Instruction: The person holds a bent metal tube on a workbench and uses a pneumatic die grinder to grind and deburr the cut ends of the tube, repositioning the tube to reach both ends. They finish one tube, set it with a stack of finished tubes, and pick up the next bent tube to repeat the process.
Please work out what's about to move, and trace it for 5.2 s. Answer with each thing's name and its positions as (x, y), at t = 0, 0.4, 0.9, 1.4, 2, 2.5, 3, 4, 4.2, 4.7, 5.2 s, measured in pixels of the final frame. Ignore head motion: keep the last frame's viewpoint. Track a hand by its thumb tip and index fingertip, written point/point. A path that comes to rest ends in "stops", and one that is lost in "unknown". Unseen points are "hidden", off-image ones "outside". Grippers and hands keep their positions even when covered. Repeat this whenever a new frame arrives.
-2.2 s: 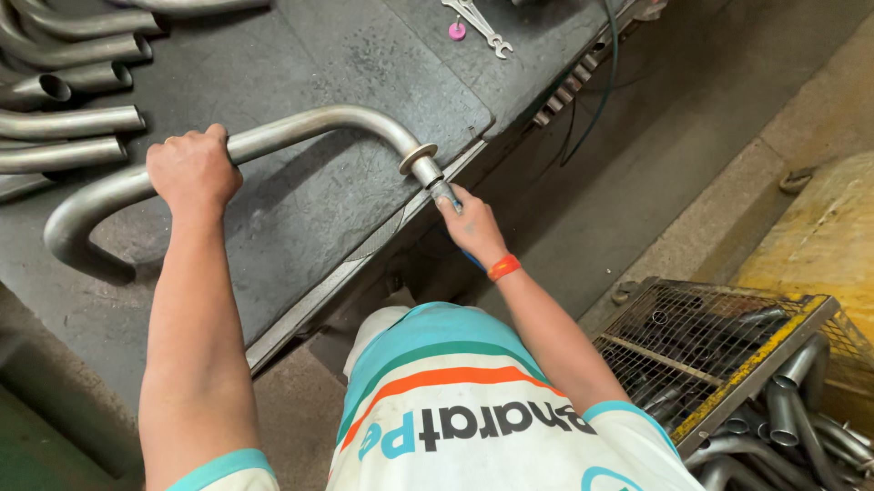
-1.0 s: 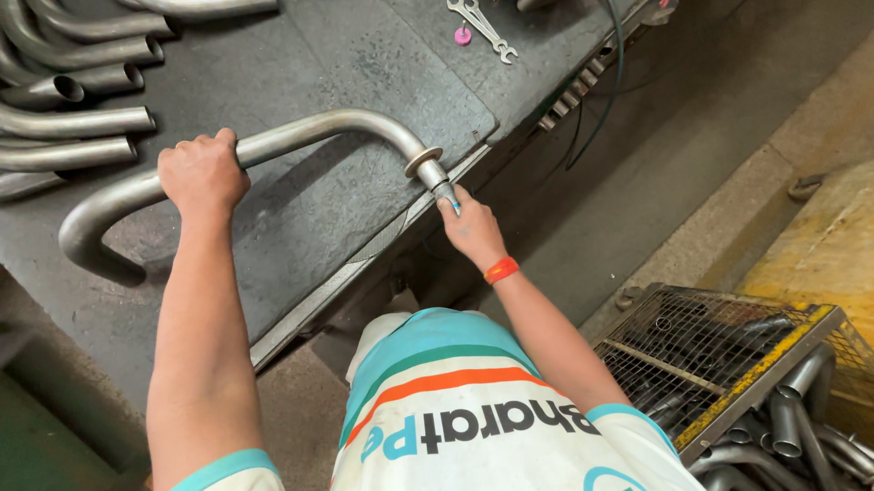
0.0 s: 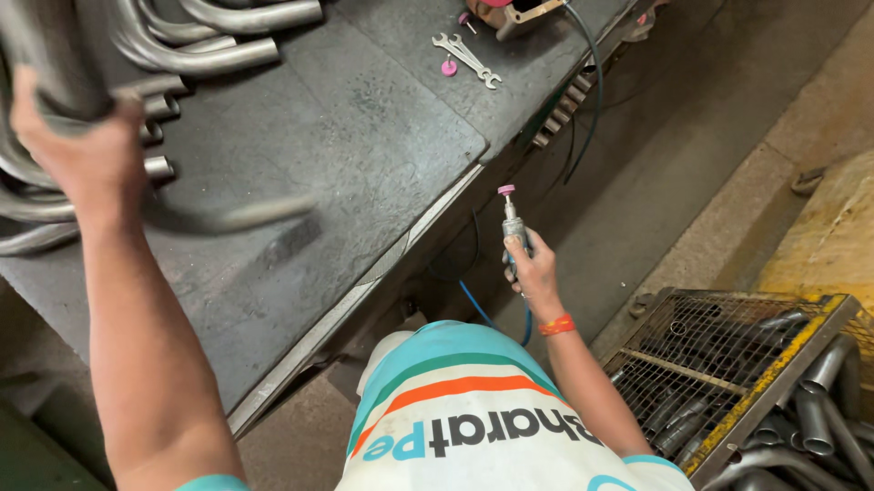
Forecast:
bent steel tube with flange: (75, 95) (224, 151) (260, 194) (261, 195) (277, 186) stops
pneumatic die grinder with pink stone: (515, 233) (533, 224) (460, 198) (455, 207) (500, 247) (483, 265) (478, 257) stops
left hand: (132, 114)/(68, 91) (206, 143)/(184, 138) (261, 183)/(269, 179) (233, 213)/(219, 194) (238, 207)/(240, 202) stops
right hand: (509, 238)/(507, 230) (524, 228)/(526, 218) (439, 210)/(465, 194) (437, 215)/(459, 201) (493, 260)/(508, 233) (479, 277)/(487, 243) (475, 267)/(480, 234) (476, 264)/(481, 235) (476, 264)/(480, 238) stops

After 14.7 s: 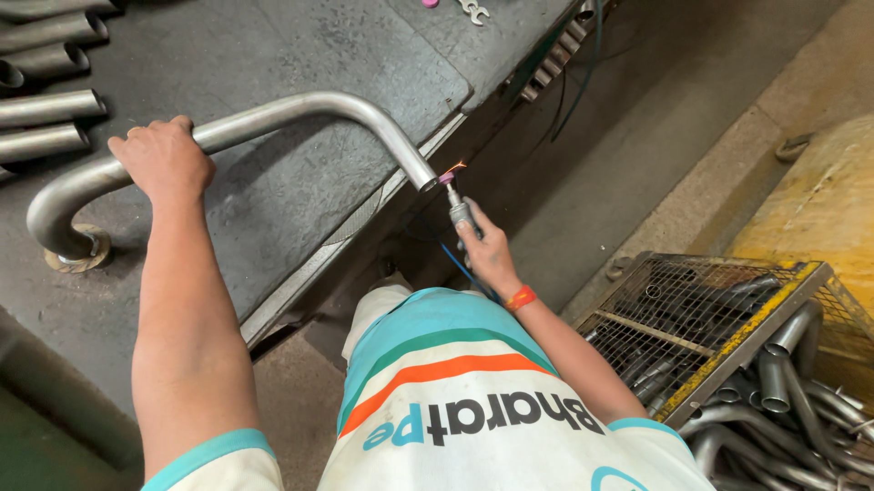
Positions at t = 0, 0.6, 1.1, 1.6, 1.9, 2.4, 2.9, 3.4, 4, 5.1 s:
bent steel tube with flange: (225, 132) (225, 132) (217, 135) (193, 114) (253, 132) (516, 256) (843, 468) outside outside hidden
pneumatic die grinder with pink stone: (462, 215) (467, 216) (480, 155) (364, 40) stops
left hand: (178, 150)/(185, 141) (179, 151)/(184, 145) (184, 155)/(186, 154) (188, 156)/(186, 153) (216, 177)/(204, 170) (451, 241)/(472, 219) (816, 454)/(872, 468) (540, 307)/(551, 291) (424, 297)/(417, 273) (299, 166)/(285, 143)
right hand: (458, 224)/(462, 198) (464, 226)/(468, 198) (462, 158)/(480, 137) (382, 149)/(419, 97) (415, 199)/(436, 162) (559, 340)/(558, 325) outside outside (744, 346)/(776, 345) (364, 74)/(383, 16)

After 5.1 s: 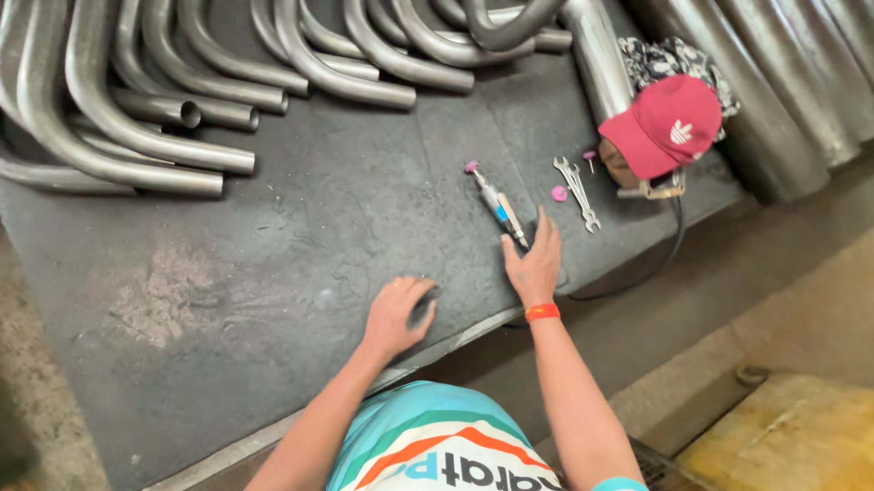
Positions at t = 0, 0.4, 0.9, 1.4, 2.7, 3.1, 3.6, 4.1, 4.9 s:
pneumatic die grinder with pink stone: (498, 209) (498, 209) (498, 209) (498, 209) (513, 226) (518, 278) (556, 381) (557, 399) (528, 378)
bent steel tube with flange: (498, 30) (498, 30) (483, 9) (424, 76) (281, 200) (300, 190) (341, 189) (354, 220) (351, 214)
left hand: (430, 305)/(431, 285) (426, 160)/(414, 124) (564, 29)/outside (415, 236)/(439, 192) (226, 256)/(209, 224) (262, 237)/(244, 202) (285, 223)/(284, 224) (317, 246)/(317, 240) (314, 234)/(317, 229)
right hand: (504, 239)/(544, 209) (498, 233)/(532, 206) (505, 225)/(539, 200) (510, 227)/(531, 203) (515, 250)/(536, 239) (514, 301)/(539, 293) (576, 388)/(556, 387) (560, 416)/(552, 406) (525, 391)/(550, 366)

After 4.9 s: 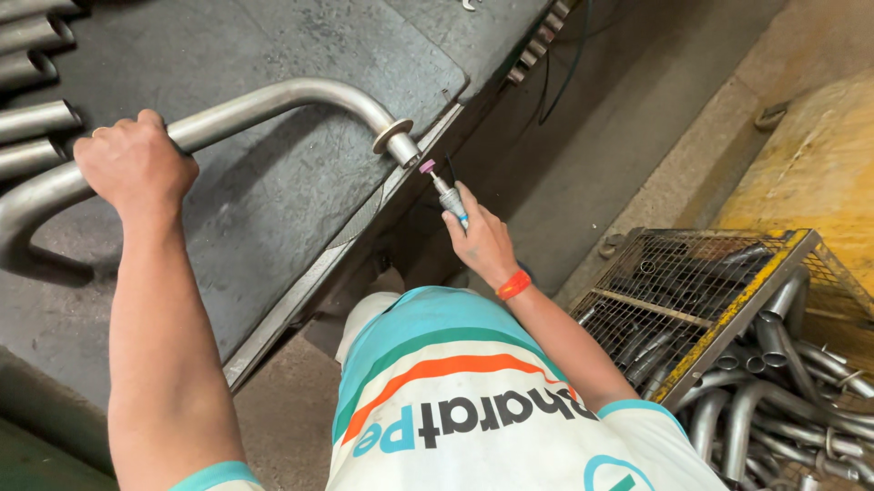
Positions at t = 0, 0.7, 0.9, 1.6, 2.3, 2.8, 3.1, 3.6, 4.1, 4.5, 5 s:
right hand: (445, 216)/(463, 180) (448, 208)/(467, 175) (451, 210)/(464, 176) (441, 211)/(444, 172) (438, 208)/(442, 172) stops

